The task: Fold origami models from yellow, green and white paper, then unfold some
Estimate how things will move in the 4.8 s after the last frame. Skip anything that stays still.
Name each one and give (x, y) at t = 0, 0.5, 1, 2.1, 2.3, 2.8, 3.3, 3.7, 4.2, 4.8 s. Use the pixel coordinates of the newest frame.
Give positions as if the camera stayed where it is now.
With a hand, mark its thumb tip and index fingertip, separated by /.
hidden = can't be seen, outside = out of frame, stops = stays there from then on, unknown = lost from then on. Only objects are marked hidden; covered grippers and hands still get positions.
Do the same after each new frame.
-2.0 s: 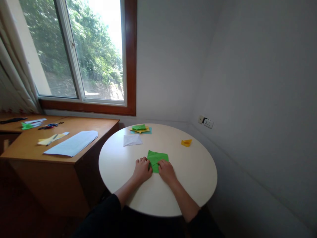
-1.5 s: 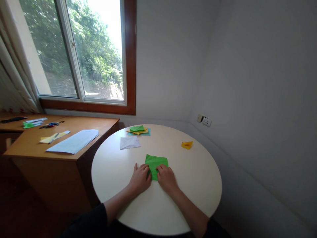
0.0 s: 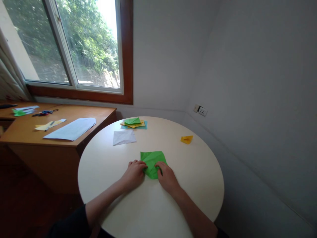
left hand: (140, 172)/(148, 169) (149, 170)/(152, 169) (148, 170)/(149, 174) (145, 172)/(152, 167) (145, 175)/(153, 172) (141, 163)/(143, 157) (135, 170)/(147, 161) (140, 176)/(151, 166) (147, 173)/(147, 172) (146, 173)/(148, 165)
right hand: (160, 169)/(154, 167) (152, 170)/(151, 165) (155, 168)/(154, 170) (159, 168)/(154, 167) (156, 169)/(153, 167) (155, 170)/(153, 169) (159, 170)/(156, 168) (162, 169)/(156, 167) (160, 171)/(153, 170) (159, 172)/(151, 171)

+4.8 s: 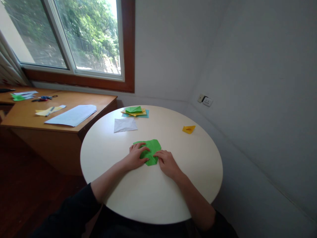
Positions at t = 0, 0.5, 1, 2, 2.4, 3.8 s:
left hand: (147, 159)/(149, 152) (147, 159)/(147, 155) (146, 156)/(148, 156) (148, 166)/(151, 155) (150, 159)/(152, 153) (148, 163)/(149, 158)

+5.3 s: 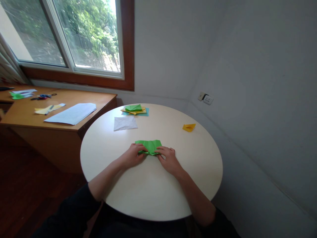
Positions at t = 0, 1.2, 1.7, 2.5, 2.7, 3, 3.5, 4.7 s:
green origami paper: (150, 147) (156, 135) (156, 132) (156, 129) (157, 128) (155, 128) (154, 128) (156, 141)
left hand: (144, 153)/(149, 154) (151, 131)/(151, 133) (148, 130)/(150, 128) (148, 129)/(151, 131) (153, 134)/(151, 132) (153, 136)/(150, 133) (152, 136)/(151, 133) (151, 142)/(153, 139)
right hand: (158, 155)/(153, 153) (161, 134)/(160, 135) (160, 134)/(158, 133) (162, 137)/(156, 134) (162, 137)/(155, 134) (161, 138)/(154, 134) (158, 136)/(156, 131) (160, 138)/(156, 136)

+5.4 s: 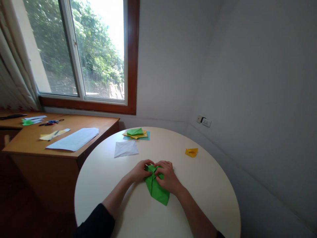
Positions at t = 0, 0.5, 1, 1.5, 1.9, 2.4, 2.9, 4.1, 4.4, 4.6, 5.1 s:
green origami paper: (157, 184) (157, 189) (155, 193) (155, 194) (154, 194) (154, 195) (154, 194) (158, 193) stops
left hand: (150, 174)/(154, 166) (149, 179)/(149, 180) (149, 184)/(152, 185) (150, 183)/(151, 185) (150, 182)/(151, 185) (149, 183)/(150, 183) (145, 182)/(153, 183) (149, 188)/(156, 183) stops
right hand: (159, 177)/(155, 177) (158, 179)/(154, 179) (157, 183)/(152, 182) (155, 181)/(153, 182) (154, 181)/(152, 182) (153, 182)/(152, 181) (154, 181)/(152, 182) (155, 179)/(154, 178) (156, 179)/(154, 178) (156, 179)/(154, 178) (154, 180)/(154, 177)

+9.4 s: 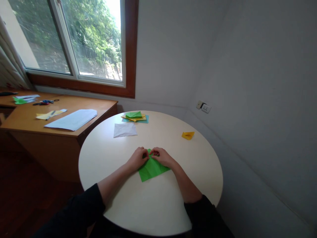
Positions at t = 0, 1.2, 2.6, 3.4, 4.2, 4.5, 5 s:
green origami paper: (152, 166) (152, 166) (150, 161) (149, 160) (150, 157) stops
left hand: (147, 157)/(148, 159) (148, 157)/(150, 158) (147, 155)/(147, 148) (145, 152)/(146, 142) (148, 151)/(145, 141) (148, 150)/(147, 147) (148, 148)/(145, 142)
right hand: (153, 157)/(150, 156) (154, 153)/(152, 152) (152, 154)/(151, 149) (153, 152)/(152, 146) (152, 150)/(153, 145) stops

